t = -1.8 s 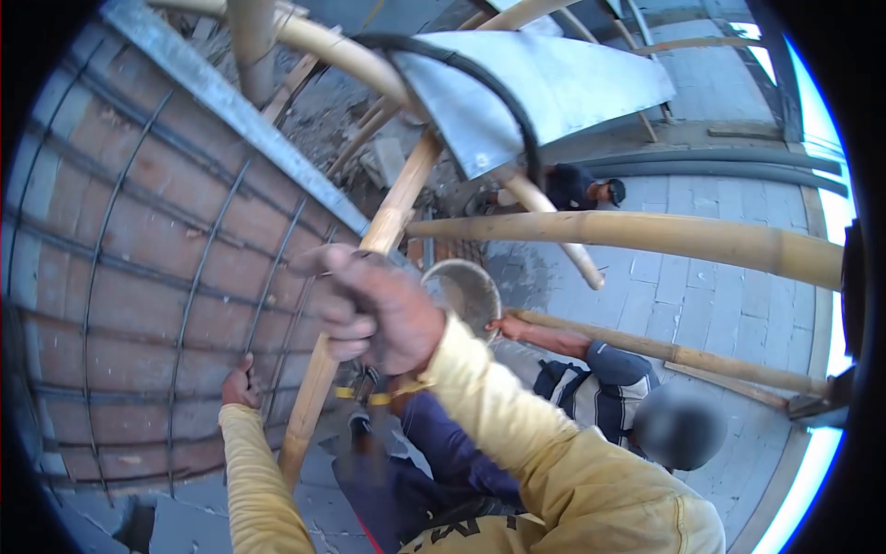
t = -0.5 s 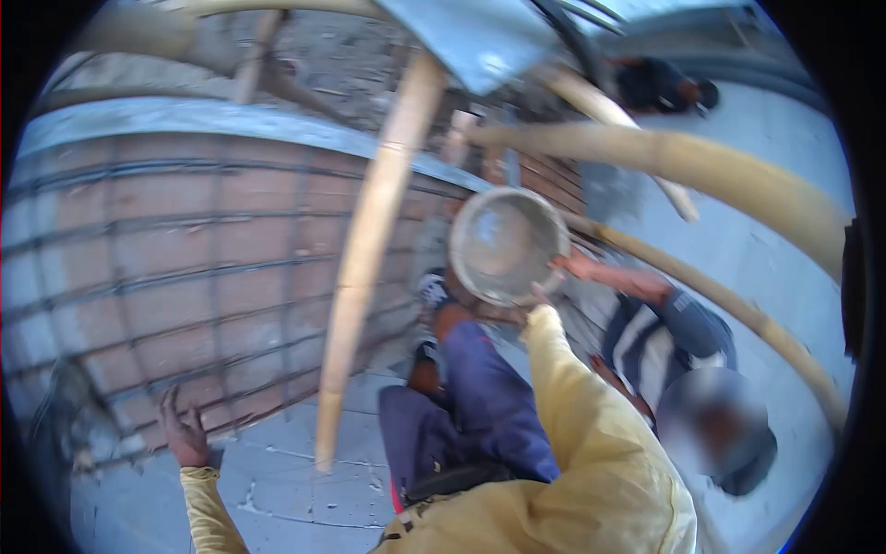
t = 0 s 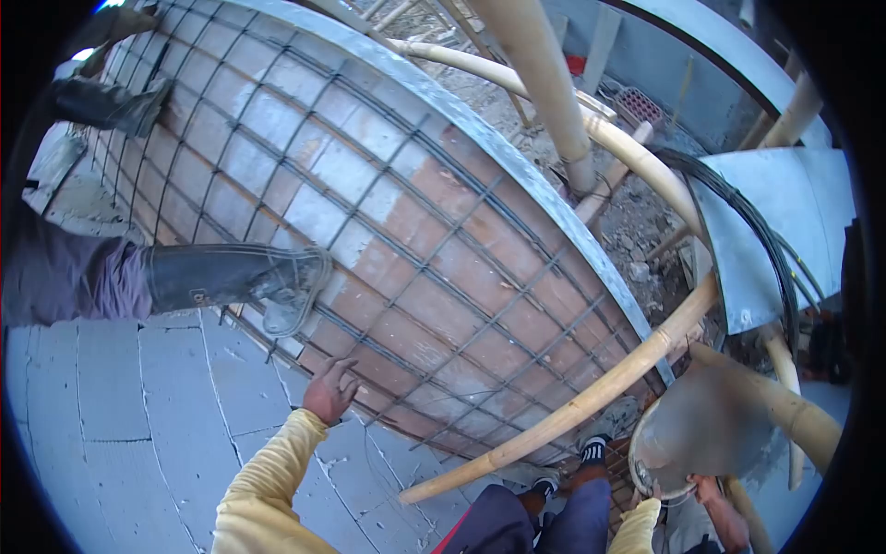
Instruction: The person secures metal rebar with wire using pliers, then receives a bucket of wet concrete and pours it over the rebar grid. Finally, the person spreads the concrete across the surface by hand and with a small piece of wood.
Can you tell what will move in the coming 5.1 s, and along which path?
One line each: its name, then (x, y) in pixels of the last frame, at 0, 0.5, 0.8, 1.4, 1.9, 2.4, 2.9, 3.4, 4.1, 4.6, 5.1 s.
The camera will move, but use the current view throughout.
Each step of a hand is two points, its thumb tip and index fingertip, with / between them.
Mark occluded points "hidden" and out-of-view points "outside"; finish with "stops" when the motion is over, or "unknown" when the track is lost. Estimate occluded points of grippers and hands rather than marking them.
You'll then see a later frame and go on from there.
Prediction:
round cement-stained bucket: (688, 440) (682, 464) (702, 457) (305, 85) (217, 19) (225, 20) (221, 31) (291, 29) (437, 413) (306, 441) (303, 435)
left hand: (355, 382)/(352, 361) (301, 352)/(292, 342) (237, 323)/(219, 316) (237, 297)/(218, 290) (237, 297)/(215, 290) (236, 296)/(215, 290) (235, 296)/(214, 290) (235, 294)/(214, 290) (235, 350)/(227, 346) (317, 473)/(338, 461) (284, 500)/(295, 484)
right hand: (688, 477)/(690, 462) (679, 526)/(672, 523) (694, 549)/(686, 547) (302, 52)/(340, 82) outside outside outside outside (455, 486)/(495, 465) (326, 442)/(352, 438) (327, 426)/(346, 429)

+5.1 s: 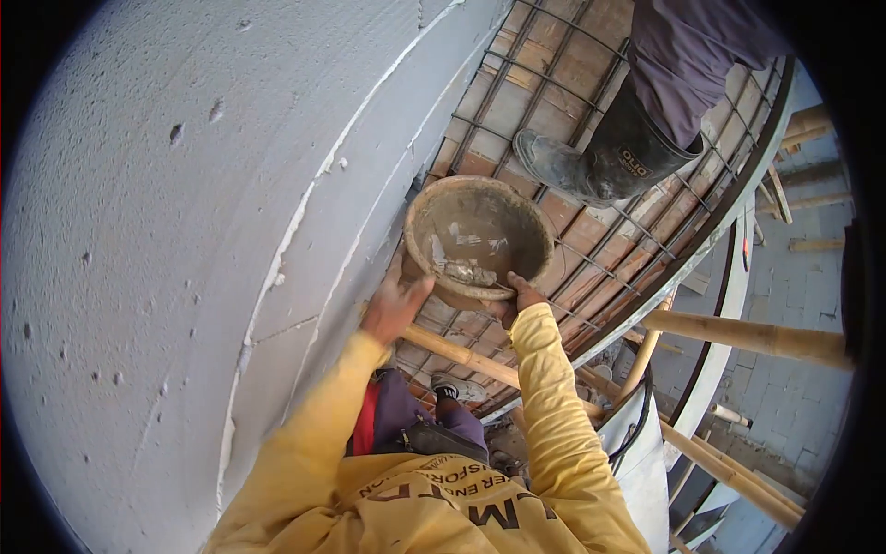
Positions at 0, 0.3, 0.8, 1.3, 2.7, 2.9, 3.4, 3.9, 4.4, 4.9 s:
round cement-stained bucket: (478, 242) (504, 283) (492, 254) (522, 286) (525, 307) (489, 297) (472, 281) (506, 291) (447, 286) (512, 297)
left hand: (429, 283)/(410, 257) (367, 544)/(327, 472) (356, 452)/(300, 396) (358, 462)/(310, 412) (356, 466)/(313, 422) (354, 463)/(312, 422) (355, 464)/(310, 424) (355, 469)/(309, 422) (352, 466)/(308, 423) (353, 458)/(306, 413)
right hand: (511, 271)/(501, 277) (535, 304)/(525, 310) (511, 268)/(517, 274) (552, 309)/(546, 319) (550, 328)/(569, 316) (522, 320)/(543, 288) (516, 308)/(528, 306) (535, 318)/(548, 301) (490, 311)/(503, 293) (547, 329)/(558, 311)

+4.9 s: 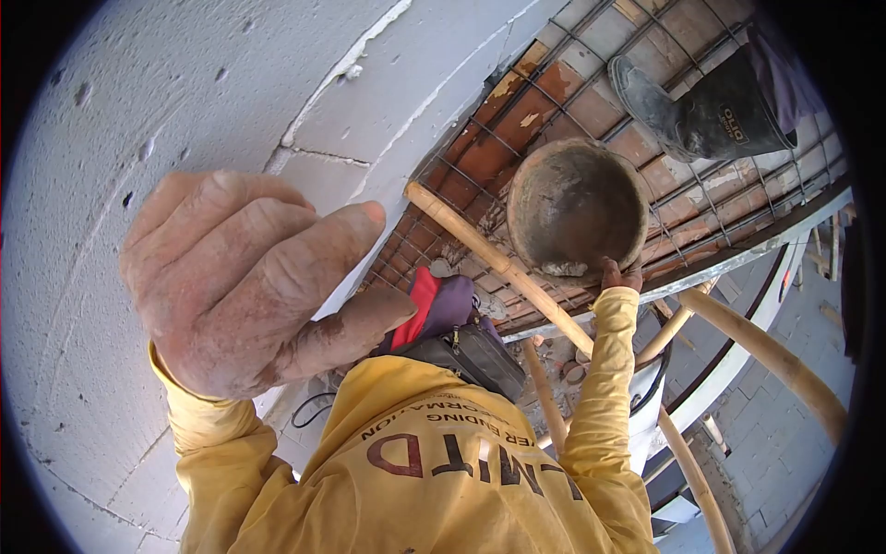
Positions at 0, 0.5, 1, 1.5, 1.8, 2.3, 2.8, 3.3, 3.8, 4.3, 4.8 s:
round cement-stained bucket: (577, 211) (542, 192) (575, 184) (595, 188) (611, 173) (615, 96) (585, 176) (694, 120) (705, 209) (773, 303) hidden
left hand: (404, 313)/(357, 221) (422, 314)/(384, 231) (430, 291)/(466, 190) (541, 264)/(543, 183) (578, 171)/(565, 139) (582, 133)/(572, 109) (546, 226)/(542, 201) (604, 204)/(620, 139) unknown
right hand: (605, 256)/(619, 241) (586, 242)/(588, 242) (616, 221)/(608, 229) (638, 220)/(622, 234) (672, 170)/(658, 193) (680, 128)/(670, 147) (624, 217)/(602, 236) (714, 213)/(689, 210) (717, 289)/(705, 275) (772, 359)/(765, 351) unknown

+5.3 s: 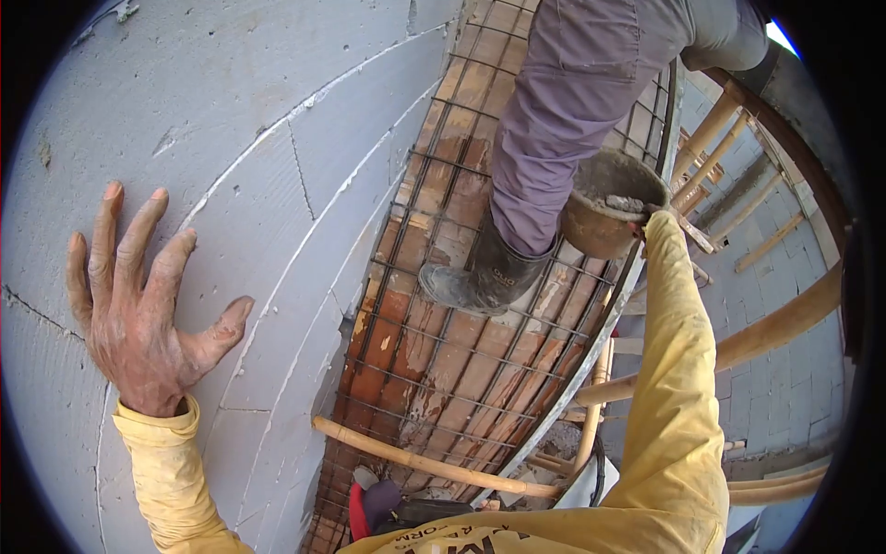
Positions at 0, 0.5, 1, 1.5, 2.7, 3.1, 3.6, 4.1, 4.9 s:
round cement-stained bucket: (612, 204) (637, 318) (504, 423) (403, 445) (336, 462) (339, 456) (364, 470) (339, 491) (461, 449)
left hand: (240, 293)/(186, 234) (231, 287)/(182, 243) (215, 334)/(182, 297) (404, 492)/(376, 465) (334, 485)/(328, 481) (354, 484)/(339, 478) (365, 494)/(352, 488) (323, 505)/(318, 503) (442, 496)/(436, 484)
right hand: (643, 201)/(642, 210) (667, 332)/(662, 342) (553, 423)/(553, 429) (431, 419)/(443, 416) (328, 433)/(348, 421) (363, 432)/(379, 424) (492, 440)/(496, 436) (487, 448)/(492, 447) (531, 450)/(520, 452)

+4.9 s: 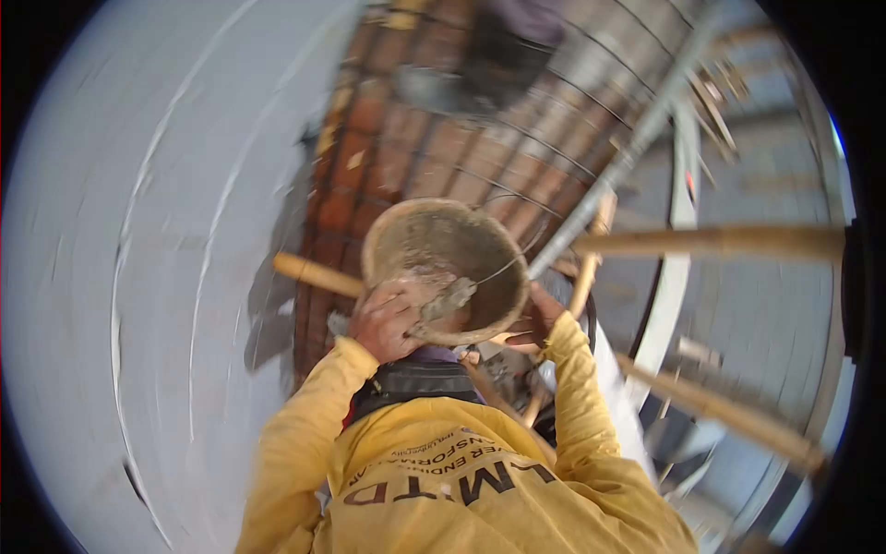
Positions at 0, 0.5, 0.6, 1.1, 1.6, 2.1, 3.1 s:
round cement-stained bucket: (444, 273) (524, 338) (549, 347) (684, 298) hidden hidden hidden
left hand: (421, 336)/(413, 318) (520, 317)/(552, 257) (565, 287)/(588, 231) (486, 319)/(493, 283) (442, 294)/(439, 263) (400, 311)/(397, 286) (322, 257)/(311, 235)
right hand: (531, 282)/(515, 286) (535, 391)/(538, 385) (551, 402)/(553, 396) (670, 334)/(665, 334) (495, 372)/(492, 372) (441, 403)/(435, 411) (406, 354)/(416, 355)

